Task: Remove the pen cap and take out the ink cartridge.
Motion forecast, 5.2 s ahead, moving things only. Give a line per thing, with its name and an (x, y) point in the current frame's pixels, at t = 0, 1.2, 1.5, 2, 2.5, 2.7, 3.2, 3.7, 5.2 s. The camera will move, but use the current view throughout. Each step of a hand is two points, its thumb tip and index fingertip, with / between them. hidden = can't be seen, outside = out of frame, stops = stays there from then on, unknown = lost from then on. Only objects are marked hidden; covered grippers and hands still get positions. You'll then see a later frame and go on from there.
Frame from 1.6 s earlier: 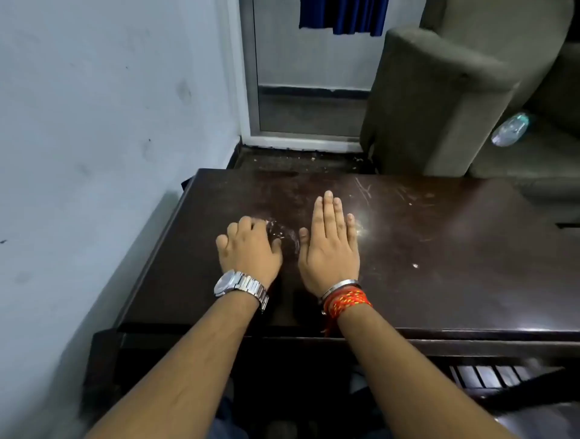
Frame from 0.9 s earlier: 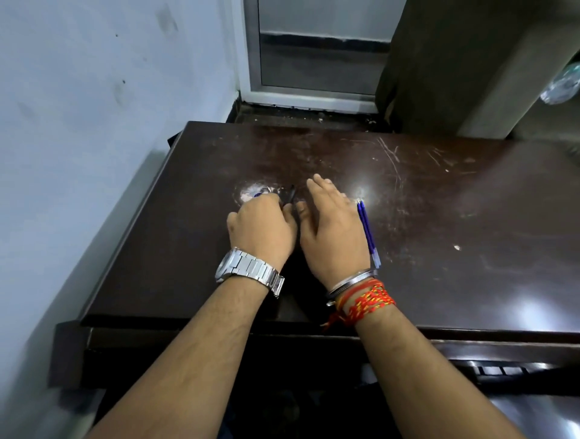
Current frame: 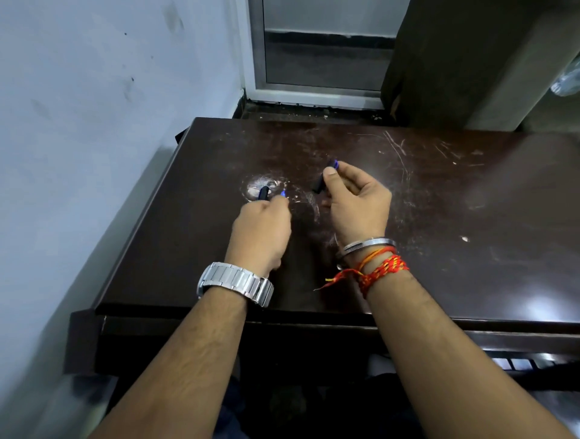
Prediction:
black pen barrel: (280, 199) (305, 211) (303, 208) (305, 209) (307, 210) (308, 209) (308, 210) (305, 208) (285, 264)
black pen cap with blue clip: (324, 177) hidden hidden hidden hidden hidden hidden hidden (315, 222)
black pen grip with blue tip: (284, 193) (310, 186) (309, 185) (311, 187) (313, 192) (313, 190) (314, 190) (309, 195) (325, 218)
left hand: (281, 197)/(293, 222) (311, 213)/(307, 212) (307, 207)/(304, 206) (309, 208)/(307, 209) (312, 210)/(310, 208) (311, 210)/(309, 208) (313, 210)/(311, 212) (308, 207)/(307, 210) (303, 213)/(300, 225)
right hand: (327, 170)/(329, 167) (296, 191)/(304, 198) (301, 185)/(297, 196) (304, 188)/(314, 184) (307, 183)/(314, 182) (314, 186)/(320, 178) (304, 189)/(316, 190) (306, 179)/(318, 179) (325, 192)/(323, 211)

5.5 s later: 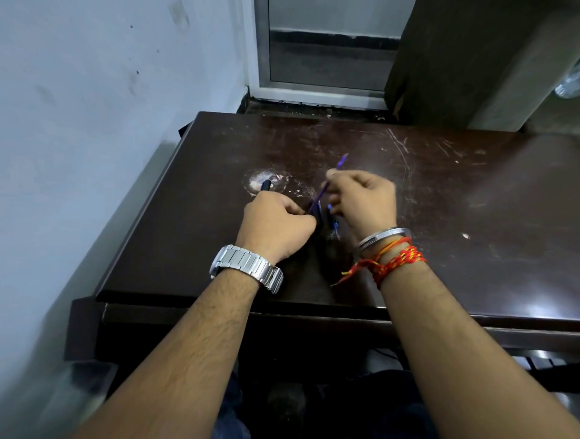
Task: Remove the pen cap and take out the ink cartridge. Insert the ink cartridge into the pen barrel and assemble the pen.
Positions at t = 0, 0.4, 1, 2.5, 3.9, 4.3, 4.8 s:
black pen barrel: (290, 234) (296, 203) hidden (296, 199) (316, 193) (313, 194) (320, 201)
black pen grip with blue tip: (332, 218) (332, 218) (332, 218) (332, 218) (332, 218) (329, 211) (348, 145)
blue ink cartridge: (327, 184) (322, 183) (274, 198) hidden hidden hidden hidden
blue ink cartridge: hidden hidden hidden (377, 203) (329, 173) (324, 173) (334, 181)
left hand: (310, 215)/(310, 226) (315, 205)/(311, 215) (269, 221)/(261, 216) (299, 196)/(296, 221) (325, 197)/(325, 193) (322, 196)/(317, 192) (328, 204)/(324, 198)
right hand: (329, 174)/(326, 182) (319, 176)/(317, 187) (346, 169)/(341, 184) (377, 211)/(394, 210) (345, 174)/(335, 193) (327, 214)/(331, 217) (346, 157)/(346, 149)

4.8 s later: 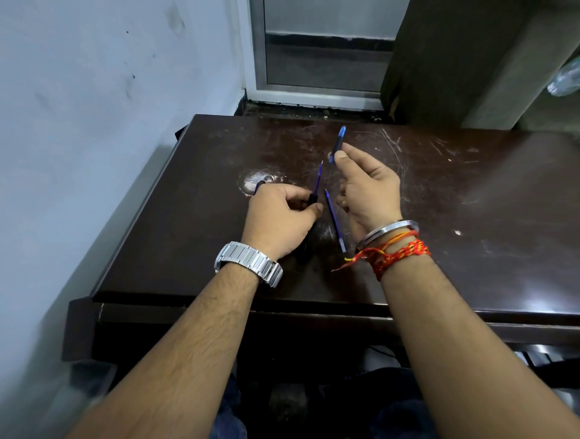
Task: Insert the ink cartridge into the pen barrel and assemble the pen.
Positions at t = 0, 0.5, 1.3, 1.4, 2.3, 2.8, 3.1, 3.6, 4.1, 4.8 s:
black pen barrel: (313, 200) (313, 199) (307, 193) (308, 194) (314, 195) (313, 198) (312, 197) (314, 192) (301, 214) (308, 224)
black pen grip with blue tip: (338, 144) (326, 146) (313, 167) (314, 167) (320, 168) (317, 169) (317, 168) (320, 168) (304, 177) (314, 191)
left hand: (321, 203)/(317, 197) (321, 204)/(321, 200) (315, 195)/(313, 191) (314, 198)/(313, 190) (317, 203)/(316, 185) (324, 201)/(311, 186) (322, 200)/(310, 186) (318, 196)/(314, 180) (313, 203)/(301, 185) (318, 219)/(311, 201)
right hand: (337, 157)/(337, 149) (327, 161)/(324, 153) (304, 175)/(311, 169) (300, 178)/(314, 172) (309, 178)/(308, 174) (309, 178)/(308, 174) (307, 179)/(308, 175) (307, 178)/(311, 176) (319, 162)/(313, 192) (327, 169)/(329, 165)

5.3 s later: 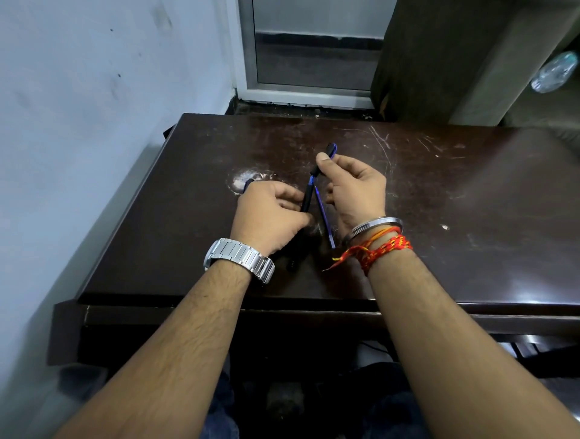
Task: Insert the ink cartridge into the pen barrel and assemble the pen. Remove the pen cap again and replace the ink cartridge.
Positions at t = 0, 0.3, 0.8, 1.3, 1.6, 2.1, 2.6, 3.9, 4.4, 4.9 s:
black pen barrel: (303, 217) (298, 201) (298, 200) (318, 207) (347, 221) (334, 227) (335, 227) hidden hidden hidden
black pen cap with blue clip: (324, 158) (304, 174) (302, 171) (344, 161) (342, 183) (326, 189) (329, 190) hidden hidden hidden
black pen cap with blue clip: (248, 184) hidden hidden hidden hidden hidden hidden (287, 169) (303, 162) (301, 168)
black pen barrel: hidden hidden hidden hidden hidden hidden hidden (279, 188) (280, 188) (251, 181)
left hand: (313, 221)/(308, 202) (305, 207)/(299, 190) (293, 208)/(286, 172) (321, 193)/(282, 174) (304, 194)/(279, 179) (303, 203)/(283, 189) (305, 204)/(285, 191) (277, 191)/(278, 203) (293, 174)/(295, 199) (280, 177)/(275, 193)
right hand: (319, 156)/(322, 162) (294, 175)/(301, 170) (296, 179)/(298, 157) (323, 166)/(348, 152) (334, 187)/(346, 192) (322, 189)/(333, 200) (330, 196)/(334, 205) (284, 168)/(283, 192) (295, 162)/(292, 183) (301, 163)/(303, 179)

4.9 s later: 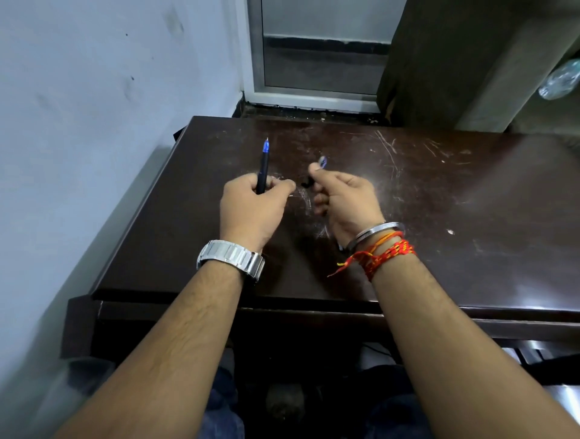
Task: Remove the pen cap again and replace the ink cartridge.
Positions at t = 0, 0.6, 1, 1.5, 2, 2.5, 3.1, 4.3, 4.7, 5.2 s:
black pen cap with blue clip: (314, 172) (292, 218) stops
black pen barrel: (261, 184) (260, 196) (273, 201) (299, 198) (302, 197) (300, 196) (301, 196) (274, 184) (278, 187) (295, 194)
black pen grip with blue tip: (265, 156) (270, 174) (282, 182) (306, 174) (311, 175) (311, 173) (312, 174) (301, 210) (302, 217) (307, 223)
blue ink cartridge: hidden hidden hidden hidden hidden hidden hidden (279, 164) (285, 168) (307, 170)
left hand: (289, 180)/(284, 195) (283, 205)/(273, 214) (286, 208)/(276, 220) (307, 203)/(298, 210) (304, 203)/(301, 213) (303, 200)/(302, 209) (303, 200)/(304, 208) (278, 184)/(282, 199) (283, 191)/(285, 203) (297, 200)/(296, 213)
right hand: (310, 166)/(311, 182) (300, 177)/(294, 200) (292, 181)/(288, 199) (296, 175)/(303, 183) (300, 172)/(303, 180) (309, 168)/(314, 165) (306, 167)/(314, 168) (302, 207)/(308, 205) (305, 212)/(300, 213) (296, 175)/(294, 193)

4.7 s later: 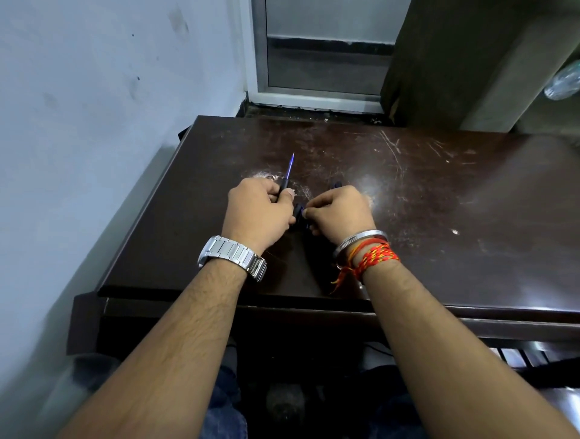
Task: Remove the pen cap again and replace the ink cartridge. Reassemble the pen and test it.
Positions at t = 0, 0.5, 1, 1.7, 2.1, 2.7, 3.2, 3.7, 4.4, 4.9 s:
black pen cap with blue clip: (337, 186) hidden hidden hidden hidden hidden (340, 194) (349, 190) (349, 190) hidden
blue ink cartridge: hidden hidden hidden hidden hidden (337, 219) (337, 219) (336, 211) (334, 206) (347, 160)
black pen barrel: (283, 186) (299, 193) (275, 183) (276, 185) (276, 184) (252, 195) (252, 195) (268, 185) (300, 192) (316, 213)
blue ink cartridge: (289, 167) (311, 169) (314, 177) (290, 187) (283, 187) (267, 216) (267, 216) (267, 216) hidden hidden
left hand: (287, 190)/(289, 202) (301, 199)/(300, 212) (292, 181)/(293, 184) (291, 189)/(287, 206) (292, 188)/(283, 205) (252, 212)/(241, 217) (254, 211)/(244, 216) (274, 190)/(266, 208) (311, 196)/(307, 210) (328, 221)/(325, 213)
right hand: (309, 211)/(304, 212) (301, 174)/(298, 192) (320, 163)/(314, 176) (291, 183)/(286, 185) (288, 184)/(285, 187) (341, 184)/(336, 184) (349, 202)/(346, 205) (335, 209)/(347, 206) (339, 208)/(348, 208) (347, 152)/(343, 169)

